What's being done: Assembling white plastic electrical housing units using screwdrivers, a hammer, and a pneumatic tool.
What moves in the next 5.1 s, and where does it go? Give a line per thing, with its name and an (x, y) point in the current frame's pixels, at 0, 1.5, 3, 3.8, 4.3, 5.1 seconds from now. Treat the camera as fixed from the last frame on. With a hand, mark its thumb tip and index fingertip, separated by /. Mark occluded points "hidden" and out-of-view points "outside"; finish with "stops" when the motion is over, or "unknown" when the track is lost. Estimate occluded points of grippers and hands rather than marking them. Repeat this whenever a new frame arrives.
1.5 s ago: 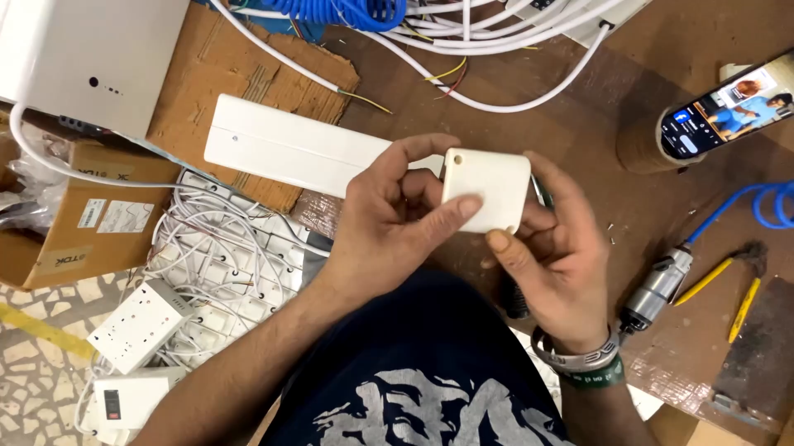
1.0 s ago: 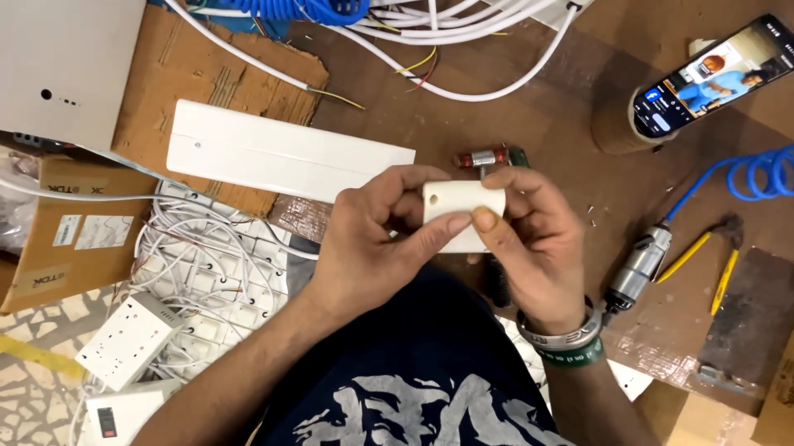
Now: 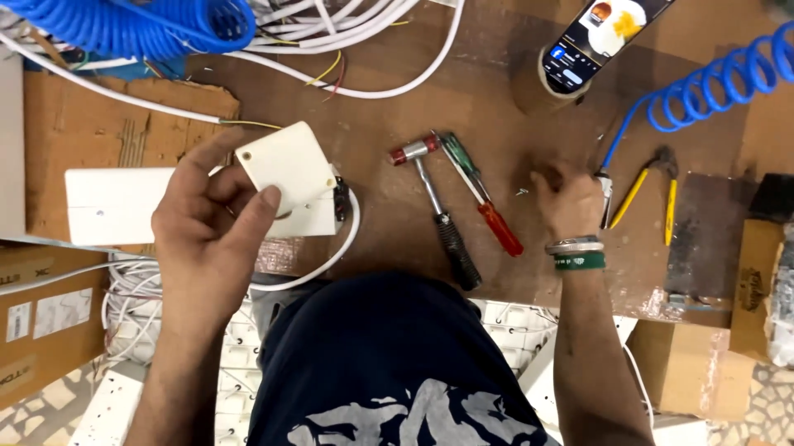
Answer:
small white plastic cover: (287, 168) (222, 363) (195, 303) (228, 258) (239, 241) (270, 263)
long red-handled screwdriver: (488, 211) (472, 204) (628, 78) (600, 60) outside (428, 203)
smartphone: (604, 30) (604, 30) (585, 37) outside outside outside
brown tape roll: (541, 84) (541, 84) (519, 86) (557, 43) outside outside
left hand: (270, 201)/(241, 135) (221, 302)/(224, 291) (187, 245)/(190, 228) (217, 196)/(219, 185) (225, 188)/(224, 175) (268, 182)/(278, 174)
right hand: (538, 178)/(546, 165) (467, 219)/(491, 203) (588, 72)/(600, 64) (540, 52)/(605, 42) outside (437, 249)/(433, 182)

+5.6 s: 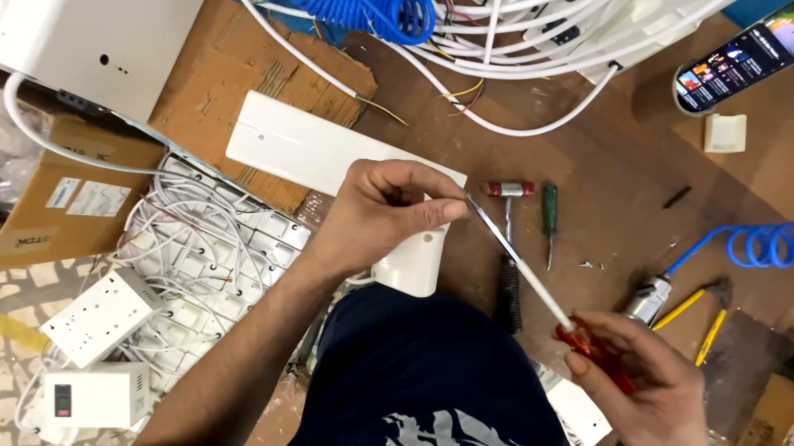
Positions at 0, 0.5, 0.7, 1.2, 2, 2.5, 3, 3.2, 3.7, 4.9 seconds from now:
small white plastic cover: (411, 259) (407, 268) (405, 271) (405, 266) (405, 258) (422, 237) (463, 246) (460, 240) (476, 241) (505, 298)
long red-handled screwdriver: (567, 325) (581, 334) (581, 331) (583, 337) (584, 330) (557, 291) (525, 209) (523, 204) (554, 209) (545, 242)
small metal screw: (466, 196) (471, 222) (475, 232) (471, 239) (473, 228) (492, 140) (524, 104) (538, 88) (580, 41) (514, 109)
left hand: (456, 216)/(458, 203) (457, 226)/(467, 214) (461, 236)/(470, 227) (467, 239)/(470, 231) (460, 229)/(470, 228) (470, 177)/(463, 122) (482, 189)/(460, 154) (476, 194)/(461, 161) (480, 261)/(474, 190) (511, 320)/(487, 246)
right hand: (569, 368)/(580, 322) (587, 373)/(592, 327) (586, 373)/(595, 326) (588, 372)/(604, 334) (592, 358)/(605, 322) (560, 325)/(554, 291) (484, 261)/(511, 219) (482, 251)/(512, 211) (501, 248)/(534, 214) (519, 292)/(533, 250)

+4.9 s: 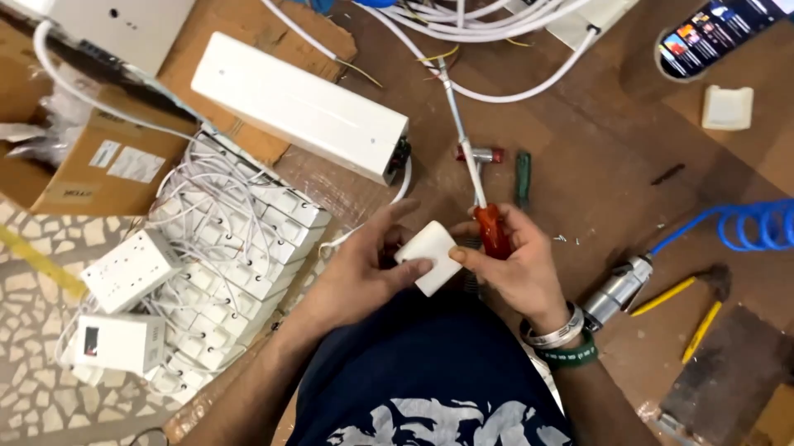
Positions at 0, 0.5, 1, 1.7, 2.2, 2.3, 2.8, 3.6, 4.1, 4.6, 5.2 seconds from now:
small white plastic cover: (431, 258) (446, 230) (446, 234) (440, 248) (412, 216) (415, 216) (420, 219) (432, 265) (447, 255) stops
long red-handled screwdriver: (483, 206) (488, 205) (489, 197) (484, 206) (577, 270) (577, 276) (561, 275) (566, 270) (562, 274) (550, 272) (538, 268)
small metal screw: (442, 64) (466, 66) (443, 59) (451, 134) (457, 183) (447, 200) (437, 212) (454, 189) (456, 186) (460, 194) (452, 192)
left hand: (421, 275)/(411, 203) (440, 269)/(443, 194) (415, 278)/(429, 204) (415, 297)/(424, 240) (400, 256)/(409, 167) (397, 252)/(425, 187) (402, 249)/(439, 190) (445, 231)/(450, 249) (446, 224)/(450, 203) (452, 188)/(464, 185) (443, 189)/(453, 187)
right hand: (452, 256)/(474, 215) (460, 240)/(474, 221) (476, 238)/(475, 218) (475, 248)/(472, 220) (586, 307)/(587, 260) (589, 311)/(586, 267) (574, 307)/(572, 267) (575, 299)/(576, 261) (568, 303)/(574, 265) (557, 300)/(557, 265) (543, 289)/(548, 258)

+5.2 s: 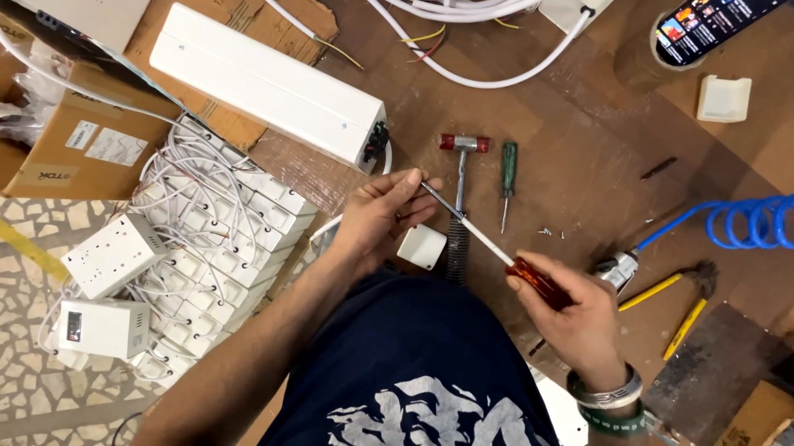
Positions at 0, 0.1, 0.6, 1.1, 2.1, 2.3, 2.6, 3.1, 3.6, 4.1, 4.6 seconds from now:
small white plastic cover: (422, 247) (422, 247) (424, 242) (436, 214) (416, 133) (426, 141) (419, 145) (412, 171) (409, 167) (430, 164) (404, 163)
long red-handled screwdriver: (511, 263) (515, 261) (514, 253) (531, 245) (543, 213) (538, 231) (544, 228) (541, 226) (528, 213) (541, 216) (513, 194)
white box-shaped electrical housing: (268, 87) (268, 87) (268, 87) (268, 87) (272, 85) (268, 84) (271, 85) (272, 85) (266, 94) (289, 80) (263, 108)
small metal screw: (422, 182) (422, 183) (447, 142) (482, 118) (493, 69) (449, 124) (435, 141) (435, 160) (427, 153) hidden hidden
left hand: (412, 179)/(425, 177) (411, 179)/(425, 177) (406, 260)/(433, 209) (422, 251)/(419, 176) (392, 174)/(422, 66) (395, 177)/(426, 66) (389, 182)/(429, 82) (389, 201)/(440, 108) (383, 200)/(436, 97) (391, 184)/(458, 96) (377, 183)/(433, 88)
right hand: (515, 285)/(521, 253) (516, 283)/(522, 252) (532, 261)/(516, 246) (536, 264)/(537, 240) (531, 244)/(552, 204) (532, 264)/(554, 227) (551, 264)/(561, 224) (551, 258)/(556, 218) (534, 246)/(540, 210) (547, 247)/(554, 213) (525, 219)/(523, 186)

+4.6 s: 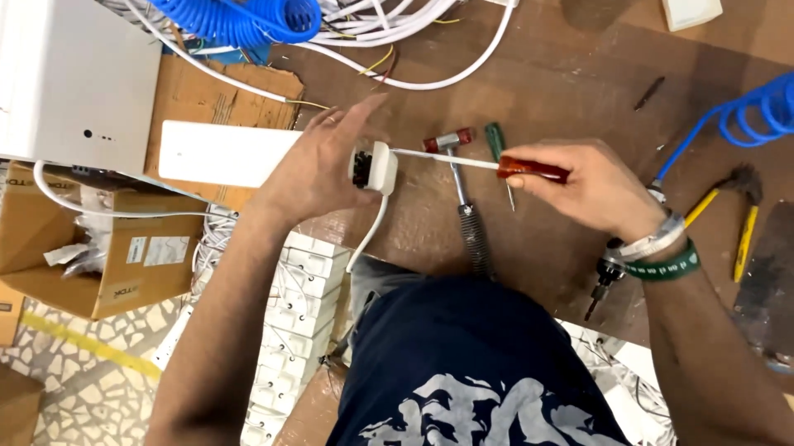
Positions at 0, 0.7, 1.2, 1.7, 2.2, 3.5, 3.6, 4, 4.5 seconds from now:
small white plastic cover: (382, 168) (373, 168) (374, 170) (375, 170) (372, 172) (367, 175) (365, 178) (359, 180) (356, 181)
long red-handled screwdriver: (498, 166) (487, 159) (488, 158) (488, 159) (489, 167) (492, 171) (487, 178) stops
left hand: (368, 194)/(385, 93) (365, 206)/(381, 115) (361, 206)/(379, 117) (363, 206)/(379, 115) (362, 207)/(380, 123) (375, 198)/(371, 136) (374, 204)/(372, 135) (369, 205)/(362, 129) (365, 211)/(361, 131)
right hand: (517, 187)/(506, 156) (501, 179)/(491, 150) (503, 178)/(491, 149) (503, 178)/(493, 150) (500, 184)/(502, 153) (505, 180)/(498, 173) (488, 162)/(516, 204) (499, 199)/(495, 176) (493, 191)/(501, 178)

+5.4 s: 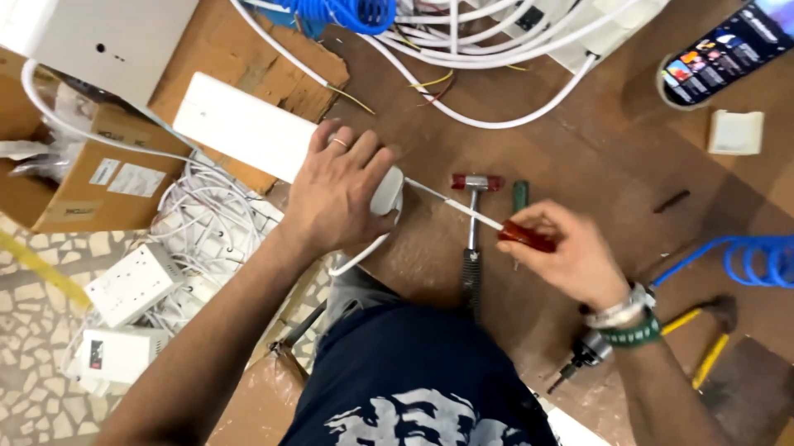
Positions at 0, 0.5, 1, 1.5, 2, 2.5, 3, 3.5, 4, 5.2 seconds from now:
small white plastic cover: (387, 191) (384, 191) (383, 193) (383, 195) (375, 200) (366, 208) (361, 210) (388, 170) (406, 190) (380, 177)
long red-handled screwdriver: (502, 228) (501, 226) (505, 226) (500, 222) (502, 227) (490, 261) (485, 264) (526, 241) (590, 305) (565, 232)
white box-shaped electrical housing: (277, 141) (275, 141) (270, 144) (272, 145) (262, 149) (245, 143) (245, 141) (268, 124) (318, 118) (291, 117)
left hand: (388, 216)/(392, 158) (385, 215)/(391, 157) (385, 218)/(390, 158) (381, 219)/(389, 159) (376, 222)/(375, 175) (378, 232)/(379, 174) (366, 230)/(369, 185) (388, 206)/(401, 131) (408, 194)/(418, 142) (415, 306)/(401, 283)
right hand: (504, 249)/(512, 217) (502, 248)/(509, 225) (507, 251)/(513, 223) (500, 241)/(503, 221) (499, 246)/(504, 231) (493, 267)/(494, 269) (487, 257)/(483, 283) (500, 256)/(514, 256) (567, 288)/(572, 321) (563, 244)/(576, 224)

